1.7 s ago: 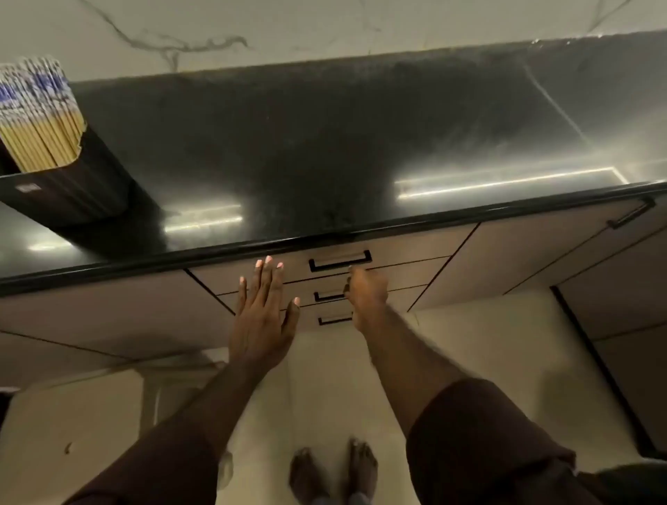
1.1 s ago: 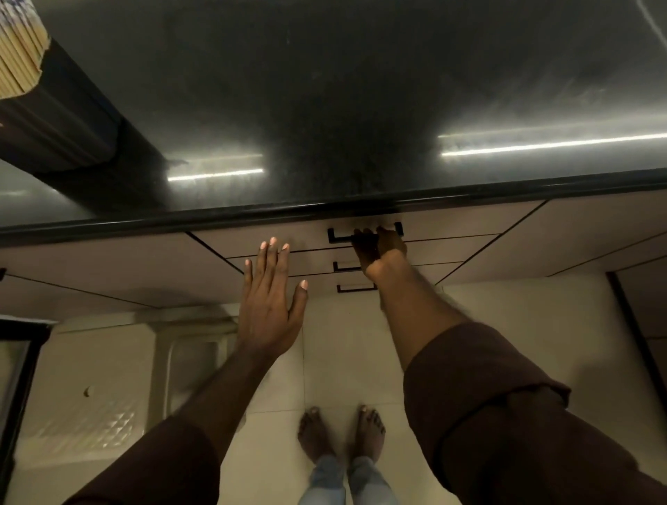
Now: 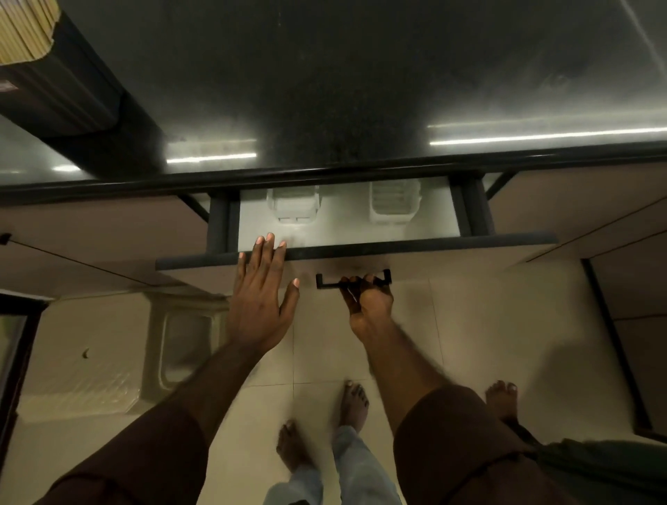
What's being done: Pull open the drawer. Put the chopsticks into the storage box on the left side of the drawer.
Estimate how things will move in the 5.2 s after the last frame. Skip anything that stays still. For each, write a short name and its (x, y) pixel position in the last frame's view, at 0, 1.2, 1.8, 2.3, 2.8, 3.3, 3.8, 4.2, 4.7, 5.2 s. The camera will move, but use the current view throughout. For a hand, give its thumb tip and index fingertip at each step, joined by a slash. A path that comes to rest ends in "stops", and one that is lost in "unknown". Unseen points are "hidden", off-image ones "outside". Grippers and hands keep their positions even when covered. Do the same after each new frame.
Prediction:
drawer with black handle: (352, 234) (355, 285) (375, 266) stops
left hand: (295, 279)/(279, 242) (321, 463)/(304, 409) (310, 491)/(288, 426) outside outside outside outside outside outside outside
right hand: (357, 281)/(360, 276) (368, 420)/(372, 411) (355, 464)/(362, 458) outside/(132, 461) outside outside outside outside outside outside

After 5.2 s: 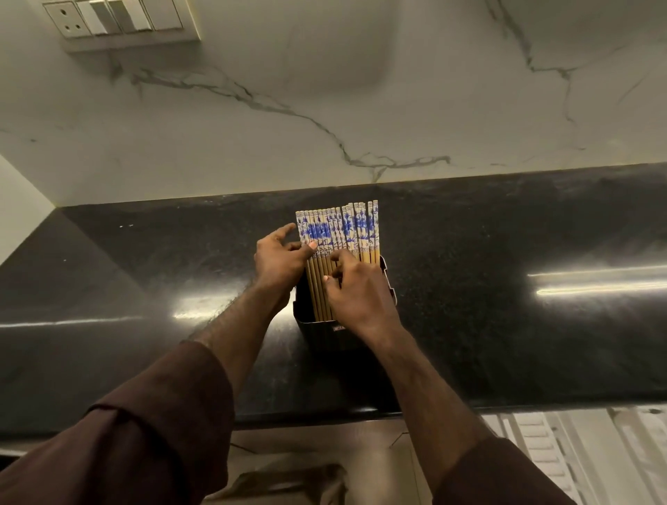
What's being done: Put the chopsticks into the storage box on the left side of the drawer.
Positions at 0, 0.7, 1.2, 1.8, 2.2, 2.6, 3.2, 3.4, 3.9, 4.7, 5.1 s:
bunch of blue-patterned wooden chopsticks: (311, 266) (301, 258) (304, 205) outside hidden outside outside outside (597, 504) (586, 498) (584, 493)
left hand: (314, 245)/(295, 227) (305, 235)/(301, 228) (297, 167)/(301, 165) (321, 346)/(339, 338) outside/(614, 497) outside (608, 496)/outside (595, 488)/(605, 498) (581, 486)/(597, 495) (578, 481)/(581, 485) (580, 483)/(581, 493)
right hand: (326, 272)/(330, 249) (305, 283)/(304, 269) (316, 247)/(312, 239) outside outside outside outside outside outside outside outside

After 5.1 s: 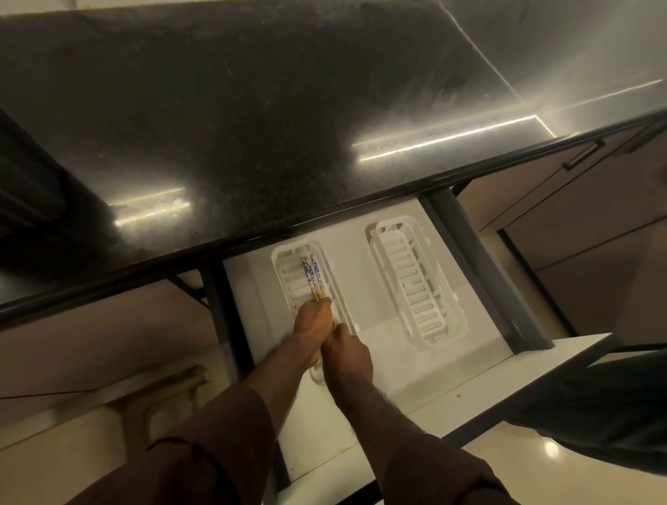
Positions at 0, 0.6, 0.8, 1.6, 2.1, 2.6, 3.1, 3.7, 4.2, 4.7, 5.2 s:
bunch of blue-patterned wooden chopsticks: hidden hidden hidden hidden hidden hidden outside outside outside outside (251, 186)
left hand: (326, 299)/(334, 306) (329, 298)/(338, 306) (327, 300)/(339, 309) (91, 166)/(120, 159) outside outside outside outside outside outside (233, 136)/(248, 130)
right hand: (325, 347)/(329, 329) (329, 340)/(329, 334) (326, 337)/(328, 332) (185, 176)/(204, 147) outside outside outside outside outside (9, 151)/(15, 157) (288, 276)/(274, 272)

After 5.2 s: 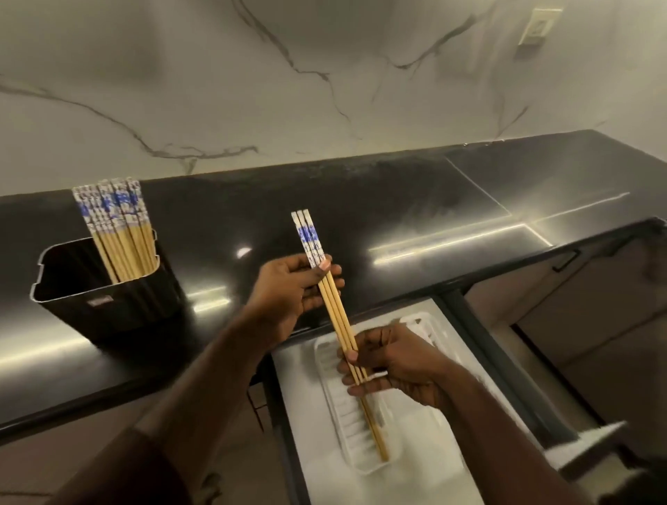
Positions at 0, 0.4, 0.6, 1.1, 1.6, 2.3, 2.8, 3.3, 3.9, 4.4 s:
bunch of blue-patterned wooden chopsticks: (330, 296) (374, 399) (373, 412) (358, 405) (354, 399) stops
left hand: (323, 267)/(330, 262) (371, 374)/(376, 372) (371, 391)/(377, 389) (356, 382)/(364, 379) (357, 381)/(368, 382) (354, 395)/(364, 389) (360, 389)/(368, 388) (287, 287)/(295, 287) (88, 205)/(95, 197) (87, 211)/(54, 180)
right hand: (352, 358)/(341, 355) (405, 446)/(400, 451) (401, 454)/(399, 457) (367, 432)/(374, 428) (371, 435)/(374, 426) (366, 427)/(361, 426) (365, 415)/(366, 420) (303, 303)/(300, 296) (120, 223)/(120, 209) (116, 238)/(117, 224)

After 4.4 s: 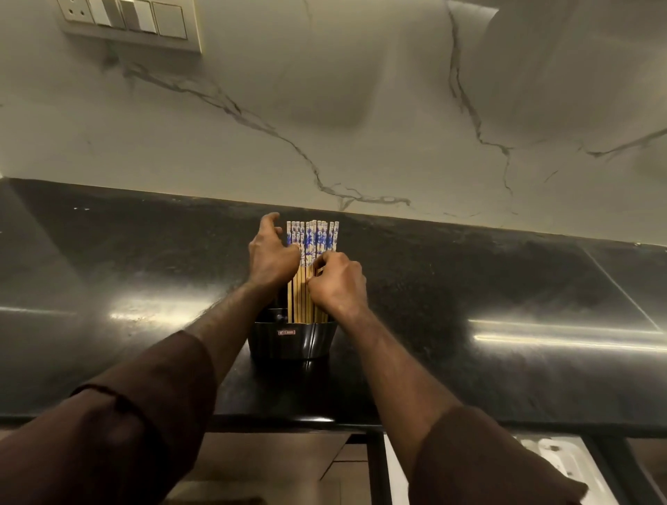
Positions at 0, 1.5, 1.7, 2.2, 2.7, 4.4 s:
bunch of blue-patterned wooden chopsticks: (295, 276) (305, 264) (317, 243) (346, 246) (492, 374) outside
left hand: (294, 245)/(277, 212) (309, 230)/(287, 194) (322, 206)/(302, 162) (326, 179)/(302, 148) (457, 299)/(453, 288) outside
right hand: (313, 277)/(315, 263) (305, 282)/(312, 258) (309, 266)/(307, 254) (366, 298)/(350, 288) (508, 446)/(484, 431) outside

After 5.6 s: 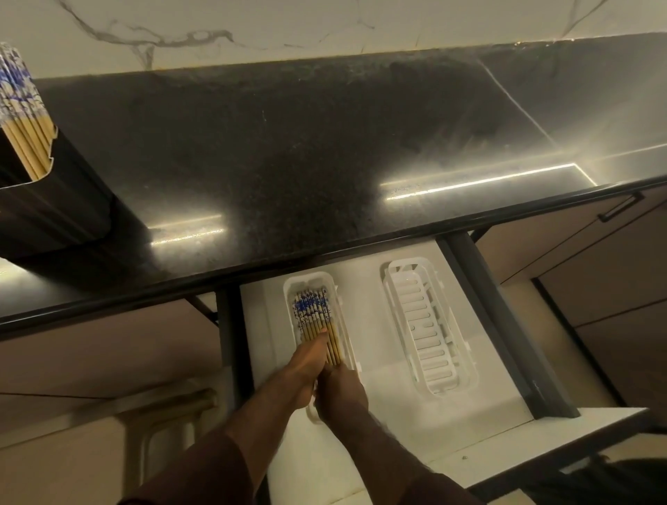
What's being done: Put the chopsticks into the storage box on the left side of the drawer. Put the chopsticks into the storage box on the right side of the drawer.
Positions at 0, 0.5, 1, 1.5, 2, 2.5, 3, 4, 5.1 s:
bunch of blue-patterned wooden chopsticks: hidden (313, 338) (314, 338) (321, 367) hidden hidden hidden hidden hidden

